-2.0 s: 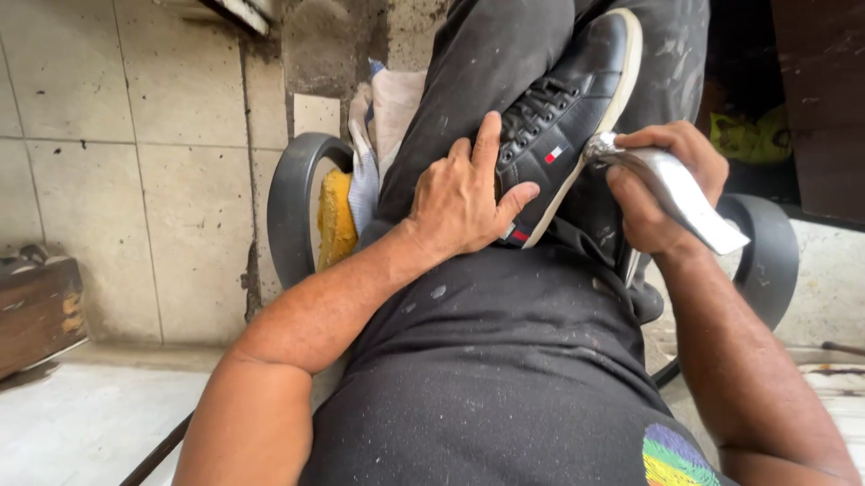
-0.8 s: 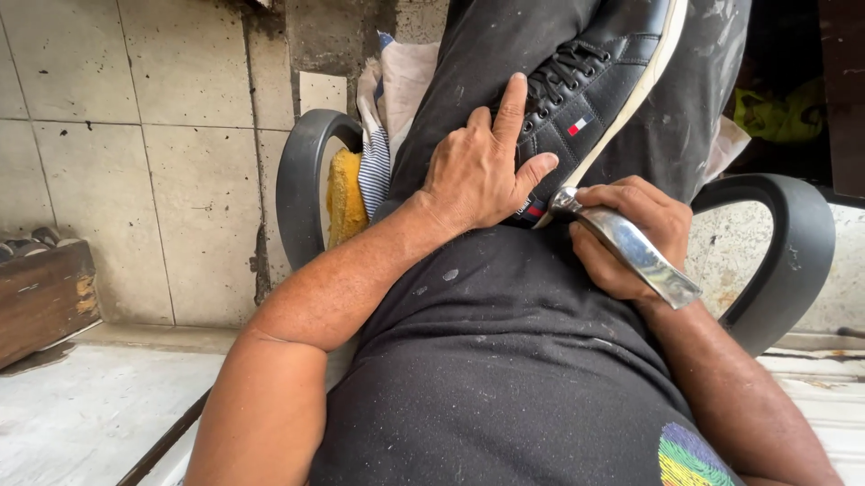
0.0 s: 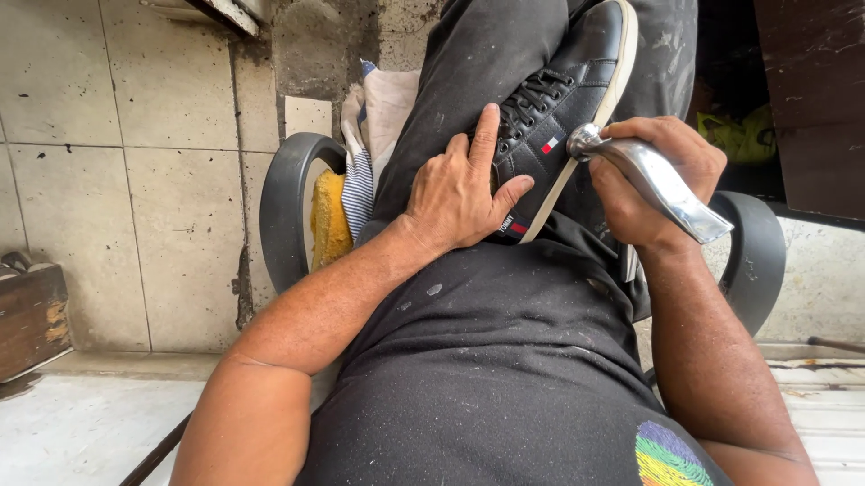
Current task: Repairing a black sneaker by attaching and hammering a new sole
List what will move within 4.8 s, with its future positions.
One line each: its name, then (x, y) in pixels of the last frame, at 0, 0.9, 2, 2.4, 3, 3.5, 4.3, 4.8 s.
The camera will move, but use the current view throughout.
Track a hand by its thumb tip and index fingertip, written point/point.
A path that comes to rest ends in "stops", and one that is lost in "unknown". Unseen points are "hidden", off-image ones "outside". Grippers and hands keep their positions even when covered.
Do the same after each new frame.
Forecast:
black sneaker with white sole: (561, 119) (561, 130) (590, 146) (573, 150) (582, 146) (581, 93) (586, 112) (572, 136)
steel cobbler's hammer: (651, 175) (704, 18) (775, 130) (786, 31) (853, 91) (814, 135) (809, 49) (708, 233)
left hand: (528, 180)/(489, 106) (531, 185)/(490, 110) (635, 177)/(620, 84) (603, 172)/(613, 64) (607, 179)/(669, 78) (638, 92)/(694, 72) (658, 118)/(695, 109) (594, 198)/(617, 212)
right hand: (598, 158)/(605, 138) (640, 38)/(643, 10) (718, 124)/(720, 99) (738, 51)/(724, 35) (808, 88)/(802, 65) (780, 120)/(783, 106) (752, 79)/(735, 69) (652, 229)/(657, 211)

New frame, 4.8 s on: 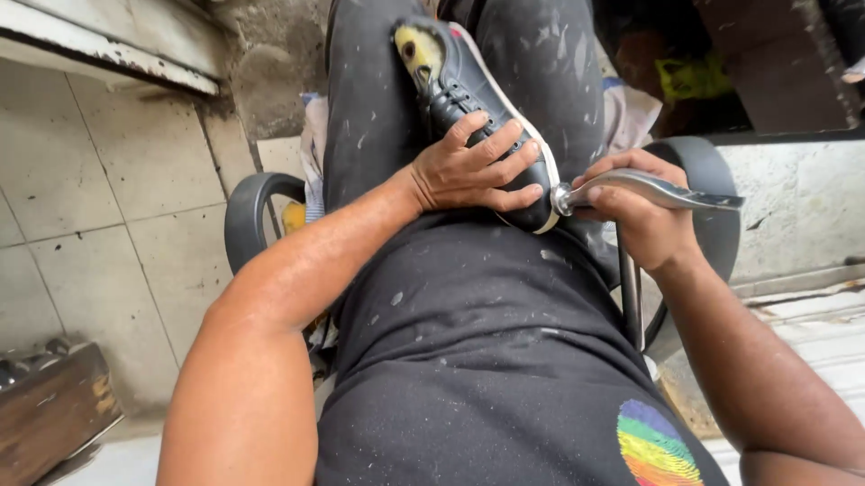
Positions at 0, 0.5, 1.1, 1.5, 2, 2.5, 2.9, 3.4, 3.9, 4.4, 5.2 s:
black sneaker with white sole: (480, 124) (475, 130) (477, 128) (476, 134) (475, 129) (476, 123) (476, 143) (468, 159) (456, 148) (463, 137) (463, 146)
steel cobbler's hammer: (638, 185) (623, 174) (608, 121) (619, 184) (628, 204) (596, 91) (588, 115) (587, 113) (561, 116) (566, 165) (592, 11)
left hand: (521, 177)/(542, 186) (516, 180)/(529, 200) (517, 196)/(530, 204) (516, 190)/(531, 206) (517, 179)/(532, 201) (512, 186)/(529, 195) (491, 161)/(422, 114) (463, 150)/(454, 116) (456, 164)/(430, 135) (463, 163)/(433, 122) (453, 152)/(445, 111)
right hand: (583, 194)/(585, 175) (573, 185)/(569, 168) (558, 147)/(552, 140) (571, 182)/(563, 166) (574, 201)/(571, 187) (556, 114)/(550, 107) (553, 125)/(547, 117) (565, 121)/(557, 102) (518, 139)/(508, 119) (524, 189)/(517, 166) (562, 33)/(562, 17)

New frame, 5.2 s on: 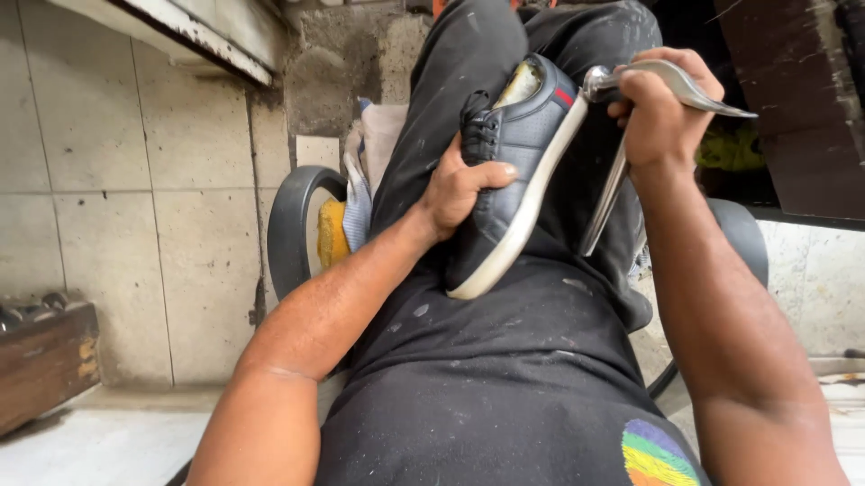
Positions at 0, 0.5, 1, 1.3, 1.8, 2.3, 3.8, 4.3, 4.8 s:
black sneaker with white sole: (518, 173) (562, 151) (511, 133) (520, 134) (519, 130) (518, 125) (587, 114) (577, 113) (586, 113)
steel cobbler's hammer: (662, 76) (716, 154) (736, 166) (854, 129) (739, 85) outside (733, 214) (692, 210) (658, 228)
left hand: (510, 177)/(505, 138) (566, 217)/(565, 90) (539, 165)/(591, 97) (544, 154)/(580, 95) (549, 142)/(580, 90) (548, 139)/(580, 99) (616, 157)/(622, 70) (600, 167)/(603, 82) (610, 161)/(620, 82)
right hand: (631, 89)/(633, 76) (691, 152)/(694, 135) (690, 202)/(688, 200) (807, 174)/(776, 137) (699, 134)/(717, 152) (733, 140)/(720, 161) (703, 226)/(697, 161) (634, 190)/(665, 167) (605, 199)/(620, 175)

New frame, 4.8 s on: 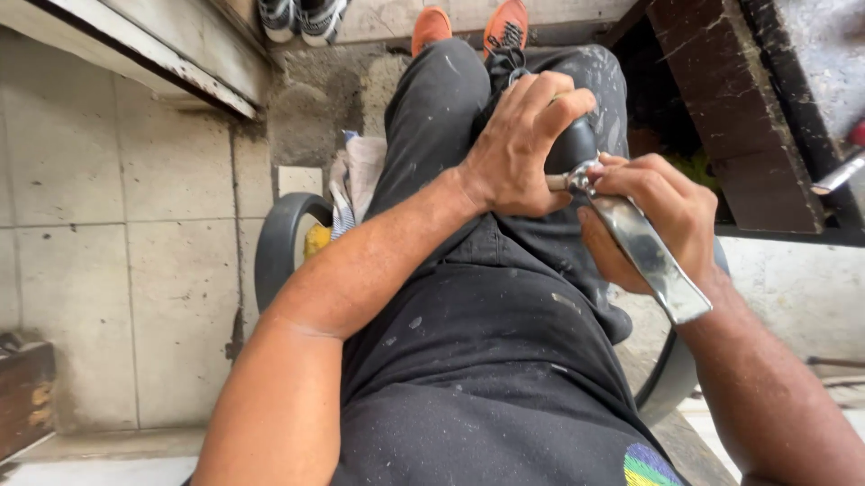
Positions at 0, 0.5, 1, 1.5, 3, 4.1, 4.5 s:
black sneaker with white sole: (561, 135) (559, 111) (550, 203) (546, 205) (544, 200) (547, 205) (549, 208)
steel cobbler's hammer: (631, 236) (684, 229) (615, 259) (691, 358) (612, 308) (639, 300) (640, 306)
left hand: (585, 178)/(589, 107) (577, 174)/(596, 83) (509, 233)/(607, 181) (522, 266)/(560, 197) (556, 261)/(562, 194) (535, 244)/(566, 193) (539, 273)/(564, 193)
right hand: (582, 211)/(595, 189) (629, 211)/(647, 193) (599, 273)/(593, 271) (638, 324)/(670, 302) (563, 272)/(571, 266) (583, 281)/(602, 268) (579, 284)/(601, 273)

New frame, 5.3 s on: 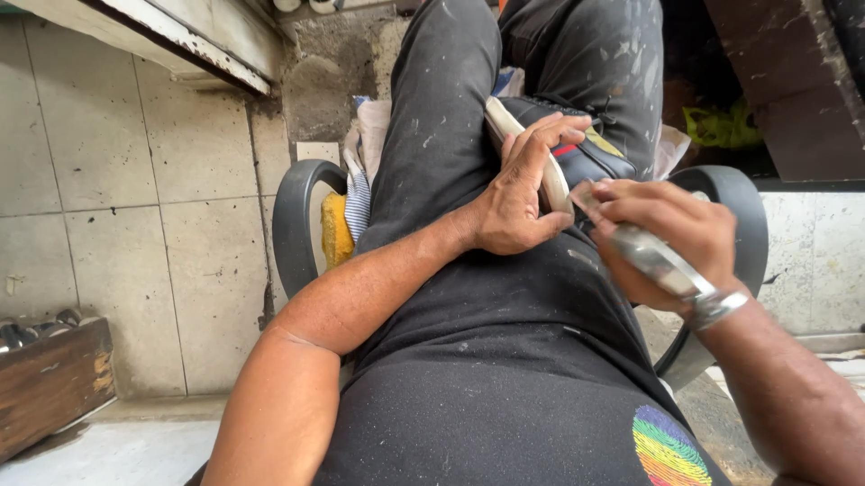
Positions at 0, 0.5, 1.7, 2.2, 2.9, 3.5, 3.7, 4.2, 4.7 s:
black sneaker with white sole: (561, 155) (561, 156) (593, 110) (585, 114) (594, 113) (591, 118) (585, 127) (541, 153) (525, 158)
steel cobbler's hammer: (651, 259) (629, 266) (738, 240) (705, 233) (719, 232) (733, 227) (740, 223) (665, 254) (642, 247)
left hand: (560, 221)/(580, 142) (573, 219)/(580, 140) (659, 181)/(633, 67) (642, 161)/(623, 80) (645, 169)/(626, 83) (642, 153)/(625, 82) (631, 169)/(608, 89) (582, 203)/(545, 141) (554, 206)/(519, 154)
right hand: (595, 225)/(600, 219) (589, 223)/(584, 218) (680, 224)/(691, 196) (646, 205)/(663, 190) (664, 207)/(676, 193) (673, 204)/(686, 188) (672, 215)/(683, 191) (601, 244)/(609, 227) (582, 240)/(589, 220)

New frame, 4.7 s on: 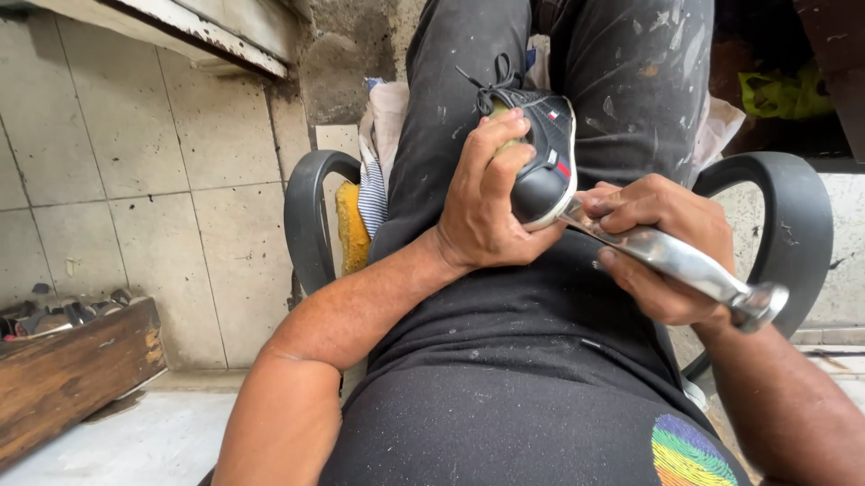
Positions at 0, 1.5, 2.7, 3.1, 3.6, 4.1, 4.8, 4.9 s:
black sneaker with white sole: (541, 155) (522, 160) (507, 146) (507, 146) (509, 145) (508, 151) stops
steel cobbler's hammer: (672, 258) (652, 196) (594, 194) (610, 188) (622, 173) (613, 186) (604, 197) (597, 206)
left hand: (573, 207)/(533, 153) (536, 235)/(496, 189) (516, 209)/(490, 105) (510, 205)/(488, 118) (512, 206)/(493, 125) (512, 205)/(495, 126) (519, 204)/(497, 118) (518, 202)/(498, 119)
right hand: (603, 247)/(612, 226) (593, 215)/(593, 199) (537, 200)/(545, 177) (556, 186)/(564, 169) (567, 177)/(573, 162) (560, 186)/(567, 172) (550, 199)/(554, 184) (543, 205)/(548, 191)

